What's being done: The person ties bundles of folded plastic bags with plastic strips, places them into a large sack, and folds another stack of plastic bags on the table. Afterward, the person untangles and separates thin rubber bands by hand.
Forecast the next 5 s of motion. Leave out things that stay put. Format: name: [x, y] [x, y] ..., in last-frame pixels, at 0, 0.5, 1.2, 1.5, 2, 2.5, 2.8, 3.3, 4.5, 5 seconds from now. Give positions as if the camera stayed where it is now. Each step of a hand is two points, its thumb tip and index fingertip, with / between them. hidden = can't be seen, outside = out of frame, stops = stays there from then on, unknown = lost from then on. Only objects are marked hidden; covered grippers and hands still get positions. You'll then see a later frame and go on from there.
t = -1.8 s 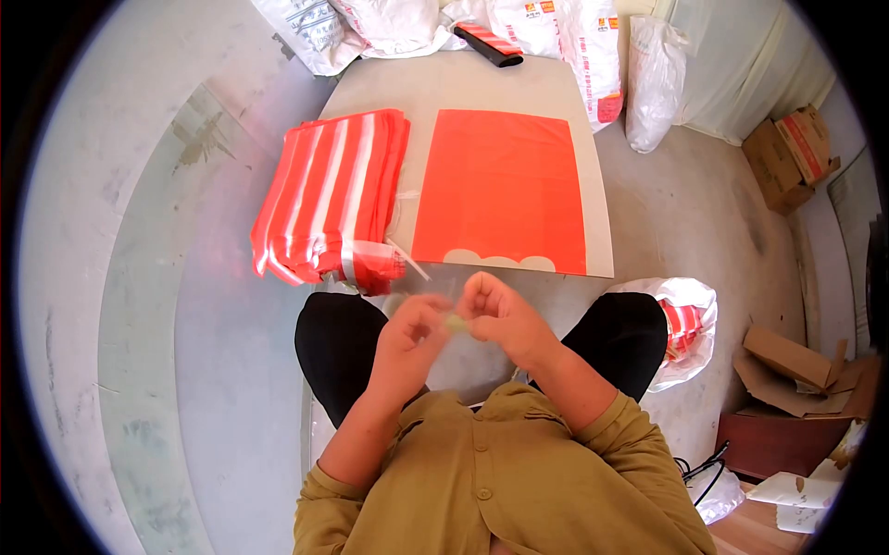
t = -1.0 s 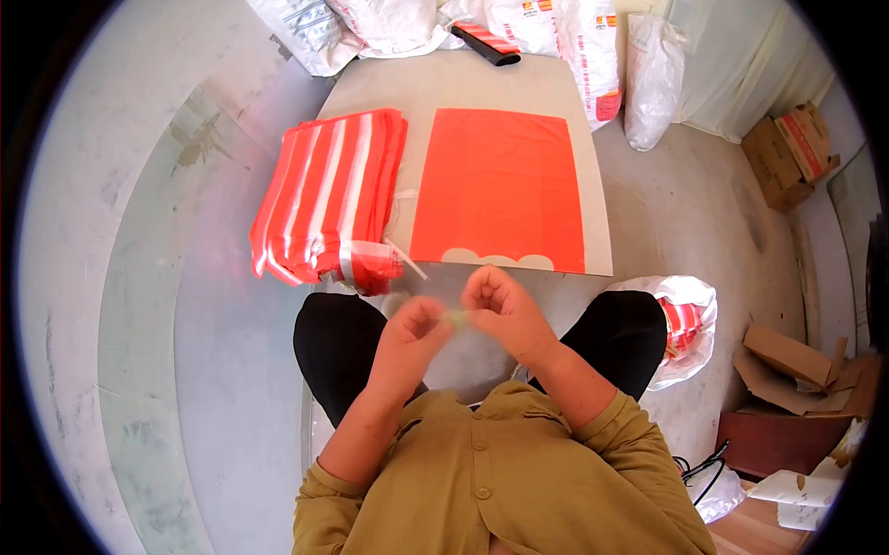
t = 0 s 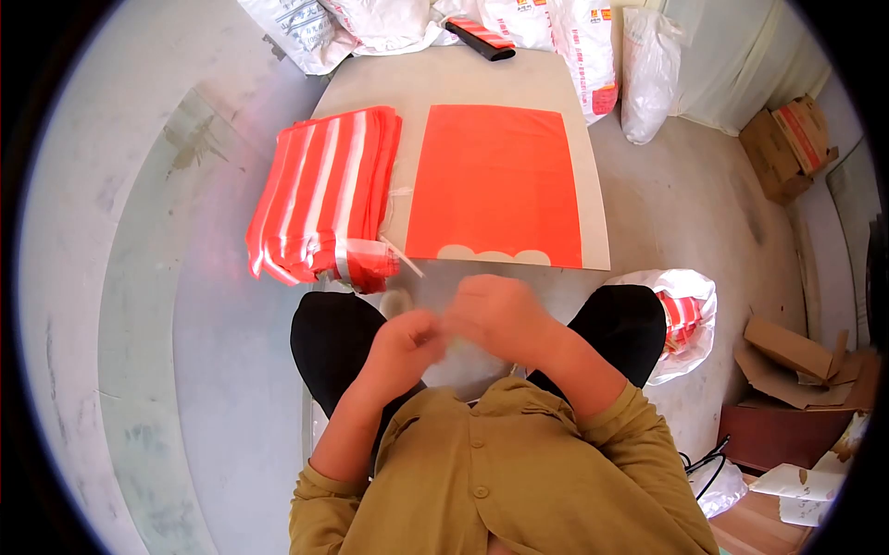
bunch of thin yellow-green rubber bands: [443, 327] [451, 335] [462, 346] [431, 308] [456, 347] [454, 349] [450, 357] hidden hidden [448, 361]
left hand: [441, 337]/[441, 333] [434, 333]/[431, 329] [447, 347]/[454, 340] [422, 318]/[429, 307] [445, 347]/[455, 341] [447, 346]/[456, 339] [446, 349]/[450, 354] [442, 348]/[442, 359] [440, 348]/[440, 364] [437, 342]/[449, 351]
right hand: [455, 322]/[459, 318] [450, 339]/[457, 339] [460, 312]/[463, 312] [454, 354]/[455, 354] [450, 324]/[447, 323] [455, 337]/[451, 338] [454, 340]/[452, 345] [456, 341]/[458, 350] [456, 341]/[453, 335] [464, 330]/[467, 328]

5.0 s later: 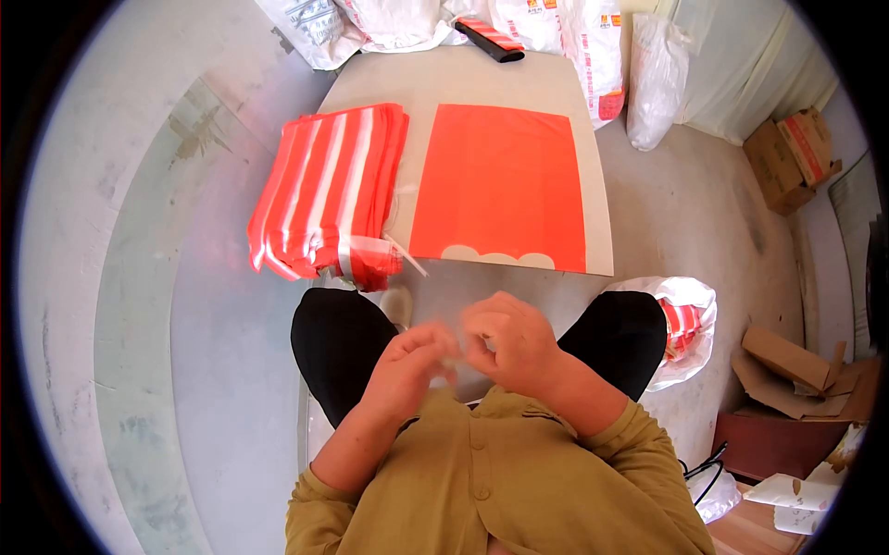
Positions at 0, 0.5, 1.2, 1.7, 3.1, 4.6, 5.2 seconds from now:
bunch of thin yellow-green rubber bands: [453, 362] [459, 356] [440, 340] [443, 329] [441, 322] [455, 338] [457, 330]
left hand: [442, 343]/[454, 352] [452, 358]/[450, 338] [429, 338]/[434, 333] [439, 333]/[444, 319] [431, 333]/[432, 326] [448, 344]/[456, 328] [448, 335]/[450, 313]
right hand: [470, 332]/[475, 330] [486, 321]/[489, 308] [496, 311]/[492, 312] [497, 303]/[488, 309] [454, 360]/[460, 358] [465, 328]/[462, 323] [473, 345]/[470, 339]

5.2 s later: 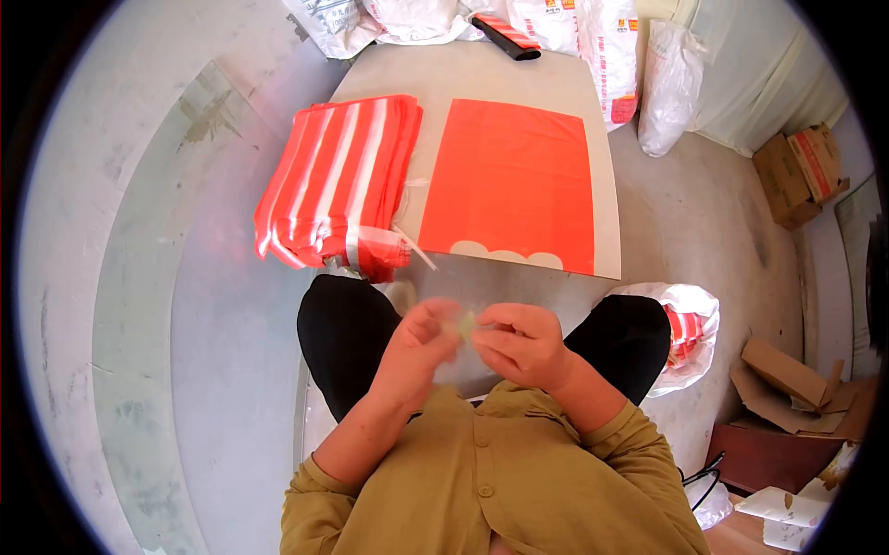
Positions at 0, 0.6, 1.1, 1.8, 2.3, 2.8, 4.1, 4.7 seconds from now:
left hand: [457, 331]/[459, 309] [455, 328]/[452, 320] [464, 334]/[457, 329] stops
right hand: [482, 342]/[480, 336] [477, 336]/[476, 334] [476, 327]/[474, 326] [477, 332]/[472, 324] [475, 328]/[467, 325] [475, 323]/[467, 322] [476, 327]/[473, 324] [487, 309]/[484, 320]

